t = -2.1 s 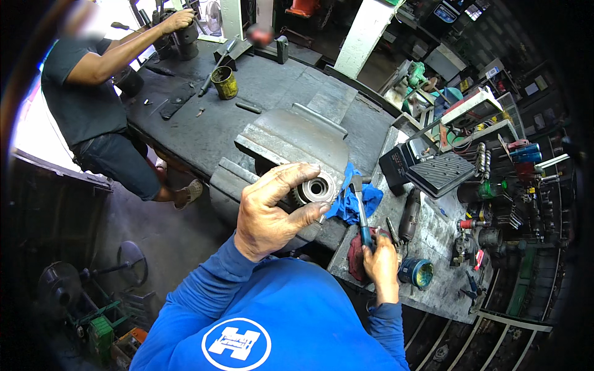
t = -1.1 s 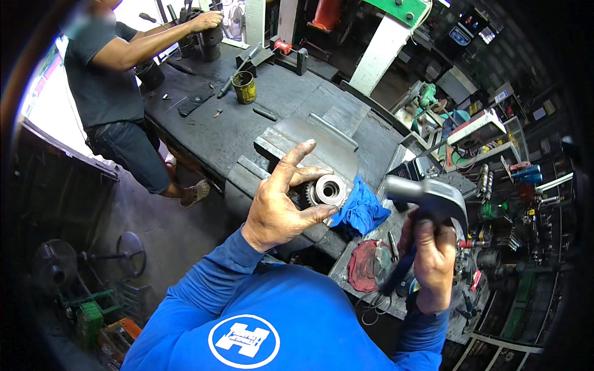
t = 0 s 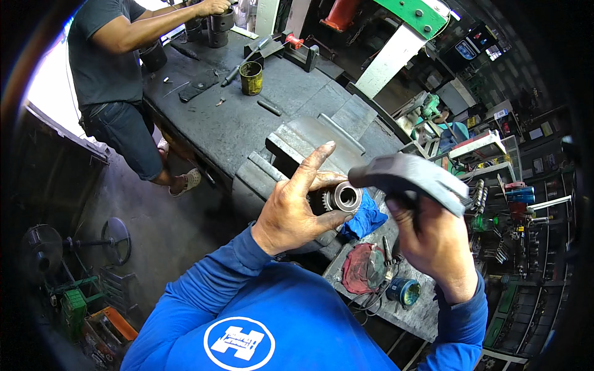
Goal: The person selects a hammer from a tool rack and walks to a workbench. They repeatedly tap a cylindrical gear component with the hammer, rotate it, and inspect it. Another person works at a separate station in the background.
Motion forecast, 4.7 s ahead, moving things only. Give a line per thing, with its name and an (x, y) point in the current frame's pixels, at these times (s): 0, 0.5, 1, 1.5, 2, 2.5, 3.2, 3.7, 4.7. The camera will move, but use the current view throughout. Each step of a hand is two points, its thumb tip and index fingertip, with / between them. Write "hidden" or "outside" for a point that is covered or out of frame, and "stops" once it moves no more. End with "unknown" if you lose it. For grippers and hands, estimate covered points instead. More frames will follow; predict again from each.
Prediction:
claw hammer with blue grip: (415, 195) (416, 197) (401, 200) (422, 200) (399, 203) (396, 203) (397, 220) (406, 214) (368, 244)
left hand: (346, 220)/(327, 141) (348, 220)/(328, 141) (347, 221)/(329, 140) (348, 219)/(328, 137) (347, 221)/(329, 138) (346, 229)/(330, 141) (344, 230)/(329, 144) (344, 229)/(329, 143) (236, 268)/(230, 266)
right hand: (387, 200)/(391, 183) (387, 208)/(390, 190) (380, 211)/(383, 188) (391, 212)/(390, 192) (379, 217)/(387, 204) (377, 214)/(384, 198) (383, 230)/(380, 213) (390, 223)/(389, 204) (364, 245)/(377, 233)

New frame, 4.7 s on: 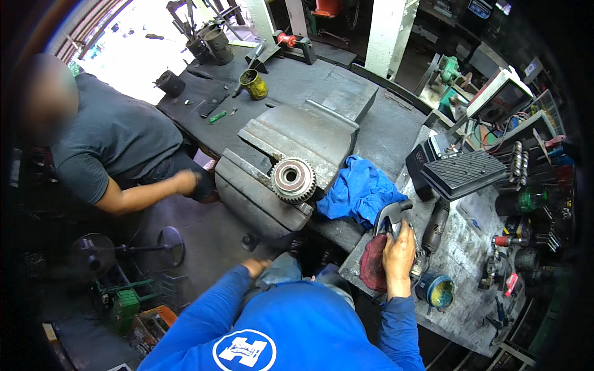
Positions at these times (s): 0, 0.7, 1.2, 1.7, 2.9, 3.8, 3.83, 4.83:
claw hammer with blue grip: (394, 234) (397, 230) (402, 252) stops
left hand: (269, 264)/(266, 263) (259, 309)/(255, 313) (260, 305)/(259, 302) (252, 334)/(256, 336) (291, 323)/(291, 315) (278, 330)/(282, 326) (277, 329)/(281, 325) (209, 197)/(208, 187)
right hand: (390, 236)/(403, 221) (388, 232)/(405, 216) (316, 282)/(322, 265) (279, 290)/(278, 276) (332, 296)/(337, 282) (303, 307)/(307, 294) (301, 307)/(306, 294) (315, 279)/(324, 268)

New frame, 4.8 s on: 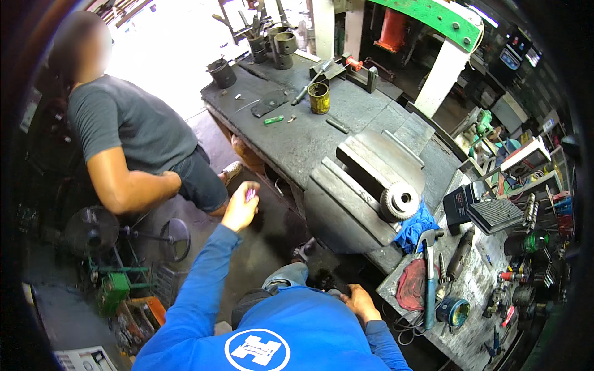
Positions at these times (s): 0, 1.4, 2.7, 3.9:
claw hammer with blue grip: (431, 276) (424, 266) (445, 254) (416, 277)
cylindrical steel gear: (400, 201) (400, 201) (395, 180) (380, 164)
left hand: (256, 199)/(258, 189) (366, 228)/(369, 173) (401, 197)/(399, 176) (383, 166)/(383, 160)
right hand: (341, 296)/(349, 287) (419, 269)/(427, 265) (432, 258)/(435, 249) (408, 278)/(417, 266)

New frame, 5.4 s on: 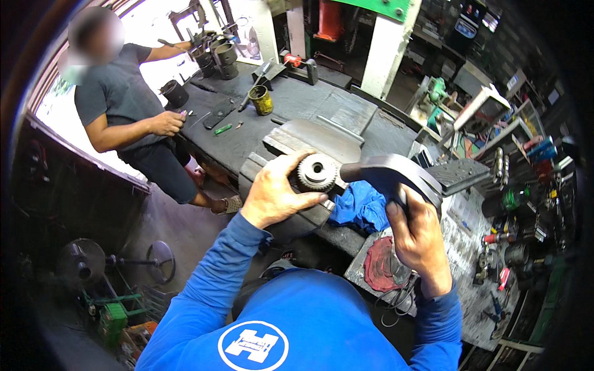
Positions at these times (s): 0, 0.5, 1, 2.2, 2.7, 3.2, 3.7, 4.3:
claw hammer with blue grip: (399, 193) (365, 159) (374, 152) (370, 152) (368, 168) (391, 251) stops
cylindrical steel gear: (316, 173) (324, 175) (324, 175) (326, 176) (319, 176) (294, 169) (286, 181) (285, 185)
left hand: (321, 199)/(311, 151) (330, 200)/(318, 158) (330, 200)/(318, 159) (330, 201)/(318, 160) (324, 201)/(314, 159) (284, 182)/(300, 155) (286, 204)/(288, 161) (286, 208)/(282, 162)
right hand: (389, 206)/(393, 195) (366, 173)/(381, 169) (374, 165)/(384, 155) (367, 168)/(377, 157) (369, 187)/(381, 183) (387, 252)/(397, 241) stops

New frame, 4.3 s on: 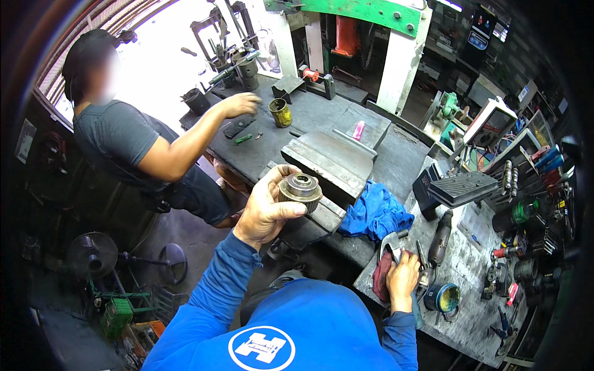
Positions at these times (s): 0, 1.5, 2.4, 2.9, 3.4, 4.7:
claw hammer with blue grip: (401, 267) (400, 267) (398, 270) (398, 270) (414, 206) (361, 155)
cylindrical steel gear: (300, 191) (312, 174) (307, 166) (310, 173) (319, 175) (325, 178)
left hand: (300, 212)/(298, 171) (327, 197)/(303, 140) (317, 180)/(300, 137) (326, 195)/(305, 145) (332, 199)/(312, 145) (337, 200)/(315, 146)
right hand: (393, 264)/(404, 253) (392, 264)/(403, 254) (391, 264)/(402, 253) (391, 264)/(401, 256) (398, 217)/(405, 205) (355, 169)/(368, 162)

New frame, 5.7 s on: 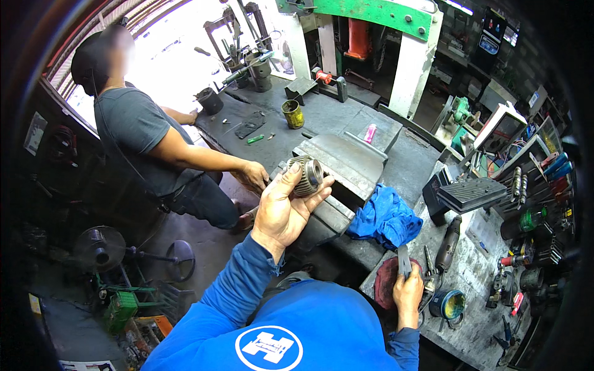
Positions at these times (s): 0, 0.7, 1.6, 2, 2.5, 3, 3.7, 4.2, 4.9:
claw hammer with blue grip: (407, 274) (399, 271) (399, 274) (397, 276) (398, 276) (412, 268) (374, 158) (371, 159) (406, 261)
cylindrical steel gear: (304, 175) (287, 181) (305, 171) (315, 172) (319, 178) (326, 180) (337, 181) (336, 180) (328, 179)
left hand: (288, 166)/(310, 163) (263, 168)/(295, 166) (310, 180)/(311, 156) (324, 188)/(319, 151) (322, 198)/(322, 153) (333, 204)/(319, 148) (342, 201)/(324, 149) (344, 201)/(327, 150) (332, 200)/(329, 161)
right hand: (401, 273)/(410, 264) (394, 266)/(404, 257) (391, 267)/(401, 260) (390, 266)/(399, 261) (390, 267)/(399, 261) (402, 253)/(408, 242) (364, 168)/(379, 162) (367, 164)/(374, 155) (403, 258)/(410, 246)

